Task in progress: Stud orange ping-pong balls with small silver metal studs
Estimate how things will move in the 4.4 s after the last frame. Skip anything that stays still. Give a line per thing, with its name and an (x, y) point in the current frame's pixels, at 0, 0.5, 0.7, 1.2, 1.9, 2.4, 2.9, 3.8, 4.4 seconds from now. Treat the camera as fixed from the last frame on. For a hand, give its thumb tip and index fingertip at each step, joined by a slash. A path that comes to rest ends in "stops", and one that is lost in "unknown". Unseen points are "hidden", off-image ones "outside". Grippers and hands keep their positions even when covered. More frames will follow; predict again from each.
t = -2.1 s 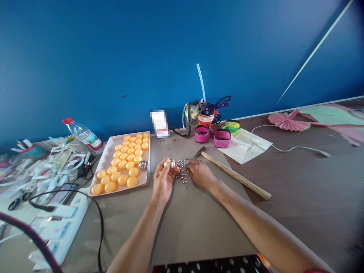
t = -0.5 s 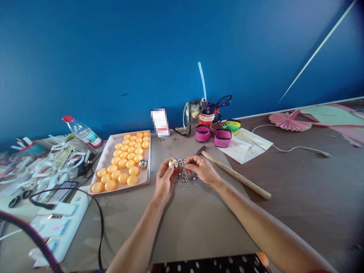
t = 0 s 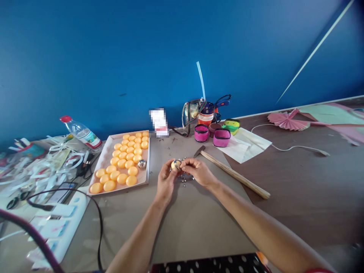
right hand: (182, 168)/(183, 168) (181, 168)/(183, 169) (182, 168)/(183, 168) (182, 169)/(185, 168) (191, 164)/(186, 160) (191, 163)/(187, 163) (189, 161)/(188, 162) (195, 164)/(191, 164) (193, 159)/(191, 159)

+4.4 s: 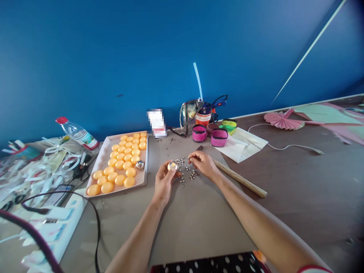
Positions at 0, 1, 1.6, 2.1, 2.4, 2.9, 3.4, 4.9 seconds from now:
left hand: (175, 168)/(173, 162) (175, 169)/(173, 162) (177, 169)/(175, 162) (173, 167)/(173, 160) (172, 166)/(173, 160) (175, 168)/(174, 161) (177, 169)/(175, 161) (181, 173)/(178, 162)
right hand: (191, 160)/(189, 159) (193, 161)/(194, 156) (190, 159)/(185, 155) (189, 159)/(190, 159) (190, 159)/(191, 158) (188, 161)/(187, 159) (183, 166)/(184, 167) (182, 167)/(185, 167)

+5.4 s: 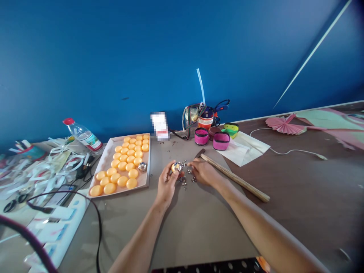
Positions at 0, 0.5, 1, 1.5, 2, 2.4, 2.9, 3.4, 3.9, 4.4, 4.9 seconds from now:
right hand: (193, 170)/(187, 168) (191, 169)/(187, 169) (192, 166)/(188, 165) (188, 163)/(189, 165) (197, 160)/(192, 158) (200, 163)/(196, 163) (194, 162)/(191, 163) (187, 167)/(187, 165) (184, 170)/(185, 171) stops

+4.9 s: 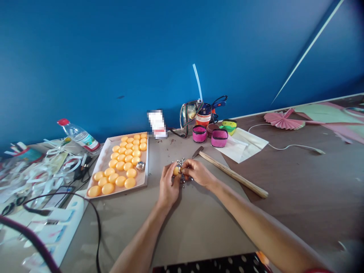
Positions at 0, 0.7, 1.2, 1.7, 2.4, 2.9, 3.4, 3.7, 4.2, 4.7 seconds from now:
orange ping-pong ball partly covered in silver studs: (177, 171) (174, 168) (172, 168) (172, 167) (172, 167) (175, 168) (175, 169) (176, 170) (176, 168) (167, 163)
left hand: (179, 175)/(178, 163) (175, 169)/(173, 162) (172, 168)/(172, 162) (171, 167)/(170, 161) (172, 168)/(172, 161) (176, 171)/(175, 163) (179, 172)/(177, 163) (179, 173)/(178, 164) (176, 170)/(174, 162) (168, 166)/(167, 162)
right hand: (182, 171)/(185, 171) (191, 163)/(188, 162) (191, 168)/(188, 170) (192, 167)/(191, 169) (182, 169)/(180, 168) (181, 169)/(182, 170) (181, 170)/(183, 170) (182, 171)/(185, 170) (184, 165)/(185, 166) (204, 157)/(205, 155)

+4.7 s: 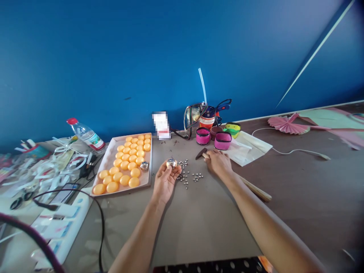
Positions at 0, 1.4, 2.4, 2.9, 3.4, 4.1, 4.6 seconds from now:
orange ping-pong ball partly covered in silver studs: (171, 164) (167, 168) (164, 171) stops
hammer with wooden handle: (234, 174) (207, 171) (203, 173) (198, 177) (197, 179) (199, 179) (201, 177)
left hand: (171, 167)/(171, 162) (162, 164)/(171, 163) (157, 164)/(169, 169) stops
right hand: (207, 159)/(208, 157) (190, 168)/(184, 166) (188, 171)/(182, 169) (185, 175)/(178, 174) (185, 174)/(179, 172) (185, 174)/(179, 173) (187, 171)/(182, 170)

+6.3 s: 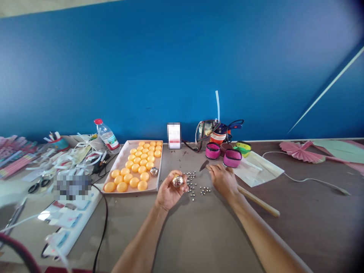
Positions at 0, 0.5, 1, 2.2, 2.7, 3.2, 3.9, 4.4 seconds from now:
orange ping-pong ball partly covered in silver studs: (177, 181) (180, 180) (179, 177) (184, 178) (187, 178) stops
left hand: (174, 175)/(180, 175) (176, 177)/(181, 171) (176, 173)/(180, 169) (181, 175)/(184, 170) (185, 178)/(187, 171) (187, 179)/(189, 172) stops
right hand: (212, 171)/(210, 169) (211, 172)/(210, 171) (201, 180)/(195, 175) (199, 175)/(199, 176) (194, 180)/(195, 180) (193, 181)/(193, 182) (193, 182)/(196, 182) (192, 182)/(196, 183)

